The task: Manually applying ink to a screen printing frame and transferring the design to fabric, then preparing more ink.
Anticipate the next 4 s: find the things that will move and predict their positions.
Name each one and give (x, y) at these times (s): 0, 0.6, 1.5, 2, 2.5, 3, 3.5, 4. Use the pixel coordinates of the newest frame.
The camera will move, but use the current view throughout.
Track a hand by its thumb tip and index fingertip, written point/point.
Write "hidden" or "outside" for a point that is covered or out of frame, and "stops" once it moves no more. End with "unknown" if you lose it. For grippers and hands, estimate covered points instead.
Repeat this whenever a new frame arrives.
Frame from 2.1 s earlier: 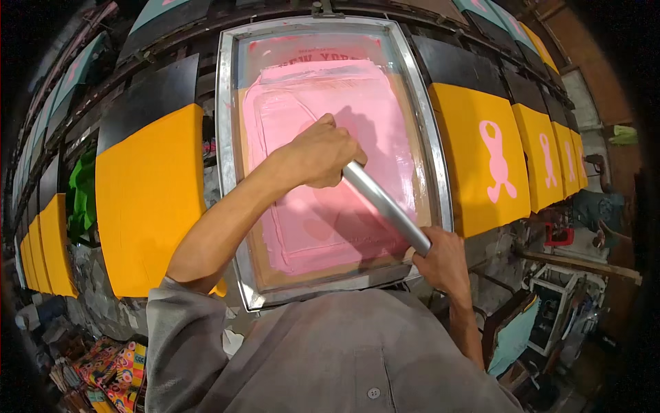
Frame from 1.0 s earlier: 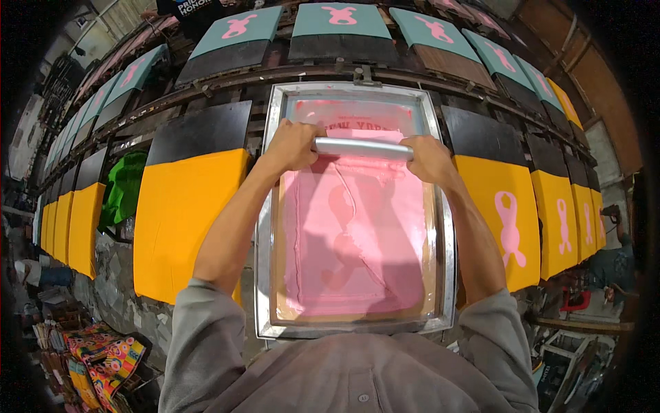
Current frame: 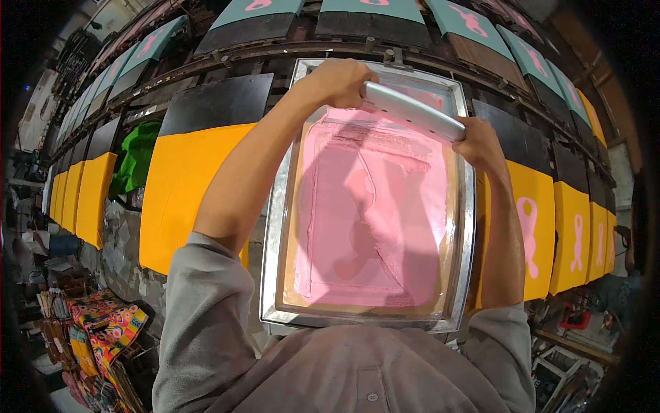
aluminium squeegee with red blade: (410, 112) (413, 113) (371, 112) (349, 133) (342, 188) (338, 258) (390, 150) (385, 129)
left hand: (358, 103)/(370, 90) (358, 103)/(377, 90) (321, 117)/(328, 101) (300, 156)/(307, 130) (302, 231)/(307, 204) (313, 305)/(307, 287) (329, 162)/(341, 144) (332, 128)/(338, 117)
right hand: (457, 142)/(453, 126) (460, 139)/(455, 125) (423, 124)/(410, 111) (408, 125)/(392, 119) (396, 155)/(380, 157) (383, 204)/(369, 209) (449, 153)/(435, 145) (438, 139)/(422, 127)

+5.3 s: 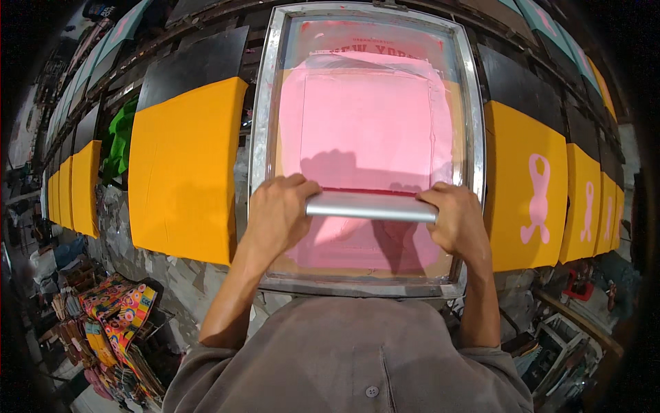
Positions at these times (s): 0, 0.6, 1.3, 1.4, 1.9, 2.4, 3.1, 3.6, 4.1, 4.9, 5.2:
aluminium squeegee with red blade: (371, 205) (375, 223) (374, 117) (374, 135) (371, 229) (369, 268) (370, 102) (372, 72) (371, 252) (363, 270) (362, 272)
left hand: (306, 208)/(315, 193) (305, 230)/(315, 217) (308, 121)/(313, 109) (312, 136)/(314, 125) (304, 234)/(315, 218) (302, 277)/(314, 261) (303, 110)/(314, 94) (306, 79)/(312, 67) (296, 265)/(315, 246) (251, 241)/(250, 229) (247, 239)/(248, 230)
right hand: (434, 217)/(422, 200) (444, 237)/(434, 225) (442, 135)/(427, 123) (440, 146)/(427, 134) (434, 237)/(424, 222) (433, 276)/(420, 263) (433, 112)/(419, 99) (434, 87)/(418, 75) (439, 266)/(430, 246) (477, 242)/(473, 234) (478, 243)/(475, 235)

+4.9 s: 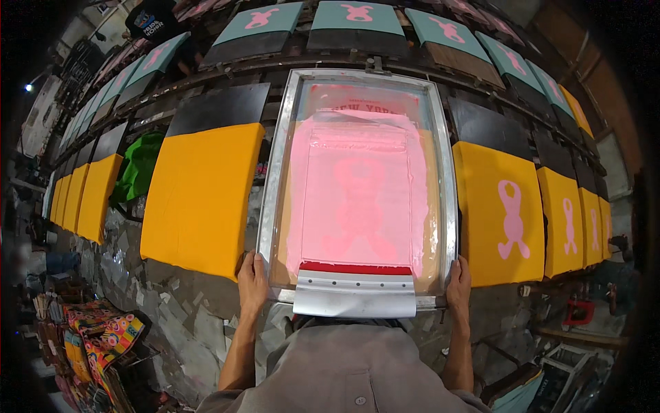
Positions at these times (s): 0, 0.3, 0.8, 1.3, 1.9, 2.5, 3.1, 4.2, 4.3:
aluminium squeegee with red blade: (355, 290) (354, 291) (353, 297) (351, 300) (342, 302) (344, 306) (344, 287) (346, 216) (346, 221)
metal screen printing frame with pink ink: (358, 184) (358, 184) (358, 188) (347, 189) (343, 190) (345, 202) (342, 194) stops
left hand: (258, 255)/(255, 250) (254, 254)/(253, 251) (251, 260)/(250, 256) (242, 271)/(240, 266) (232, 270)/(234, 270) (245, 279)/(234, 263) (290, 297)/(297, 281) (292, 213)/(299, 201) (292, 221)/(300, 208)
right hand: (457, 261)/(454, 258) (458, 260)/(455, 257) (464, 266)/(460, 262) (457, 264)/(449, 259) (447, 264)/(441, 261) (430, 283)/(444, 261) (398, 294)/(387, 279) (398, 215)/(386, 205) (398, 222)/(386, 211)

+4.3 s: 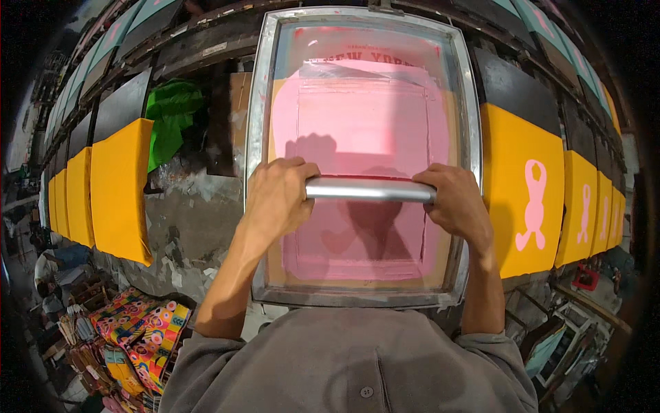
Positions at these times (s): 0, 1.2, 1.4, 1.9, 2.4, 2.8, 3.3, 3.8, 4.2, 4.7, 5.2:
aluminium squeegee with red blade: (369, 189) (367, 105) (369, 107) (369, 75) (373, 136) (374, 210) (372, 278) (381, 198) (373, 110) (374, 77) (380, 205)
left hand: (302, 193)/(312, 176) (319, 119)/(313, 104) (323, 116)/(317, 99) (320, 86)/(315, 68) (315, 140)/(314, 129) (307, 219)/(316, 201) (310, 291)/(321, 271) (306, 215)/(315, 196) (326, 119)/(321, 101) (328, 90)/(321, 76) (300, 217)/(316, 196)
right hand: (432, 197)/(419, 181) (430, 122)/(419, 106) (430, 120)/(418, 105) (429, 86)/(416, 72) (440, 146)/(424, 135) (437, 218)/(425, 202) (432, 287)/(419, 270) (455, 208)/(442, 193) (435, 115)/(420, 102) (438, 87)/(422, 74) (454, 220)/(443, 199)

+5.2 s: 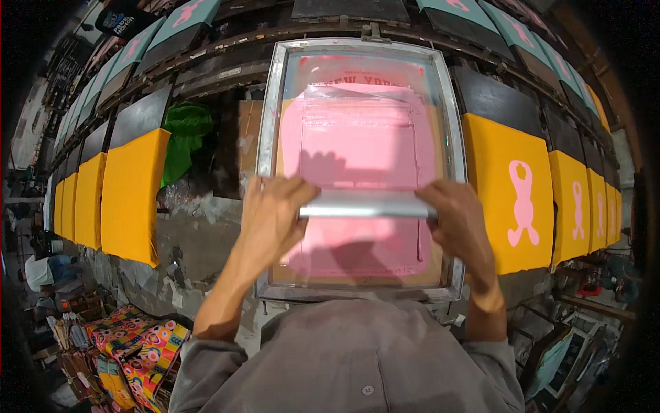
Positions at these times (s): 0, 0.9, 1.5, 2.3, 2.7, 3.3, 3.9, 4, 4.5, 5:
aluminium squeegee with red blade: (367, 204) (361, 282) (358, 284) (370, 292) (371, 297) (366, 298) (354, 283) (352, 281) (361, 273) (353, 108)
metal screen printing frame with pink ink: (360, 164) (358, 164) (358, 163) (350, 168) (346, 172) (351, 170) (345, 157) (343, 157) (349, 153) (349, 153)
left hand: (299, 214)/(313, 194) (253, 251)/(258, 248) (247, 249)/(255, 256) (250, 275)/(253, 271) (248, 285)/(244, 277) (245, 285)/(239, 276) (241, 259)/(239, 252) (242, 257)/(235, 248) (306, 302)/(316, 276) (294, 124)/(300, 107)
right hand: (433, 214)/(421, 195) (467, 247)/(465, 238) (467, 245)/(463, 240) (475, 242)/(467, 237) (476, 237)/(466, 234) (475, 246)/(464, 237) (459, 240)/(454, 238) (456, 240)/(459, 236) (411, 297)/(399, 272) (403, 125)/(395, 105)

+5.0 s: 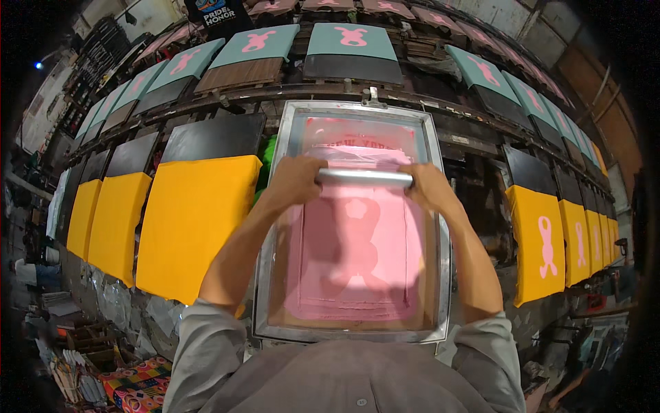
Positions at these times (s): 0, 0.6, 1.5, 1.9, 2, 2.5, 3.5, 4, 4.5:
aluminium squeegee with red blade: (364, 179) (364, 211) (363, 320) (370, 223) (368, 188) (364, 167) (368, 207) (368, 280) (367, 317)
left hand: (316, 187)/(322, 174) (317, 209)/(321, 199) (313, 329)/(322, 310) (313, 234)/(321, 219) (315, 200)/(323, 185) (318, 170)/(323, 160) (319, 206)/(323, 197) (318, 282)/(323, 269) (314, 327)/(324, 307)
right hand: (403, 194)/(397, 177) (413, 213)/(402, 202) (415, 322)/(402, 307) (423, 234)/(412, 221) (416, 201)/(408, 189) (402, 174)/(398, 165) (418, 209)/(405, 197) (419, 279)/(407, 266) (419, 321)/(406, 306)

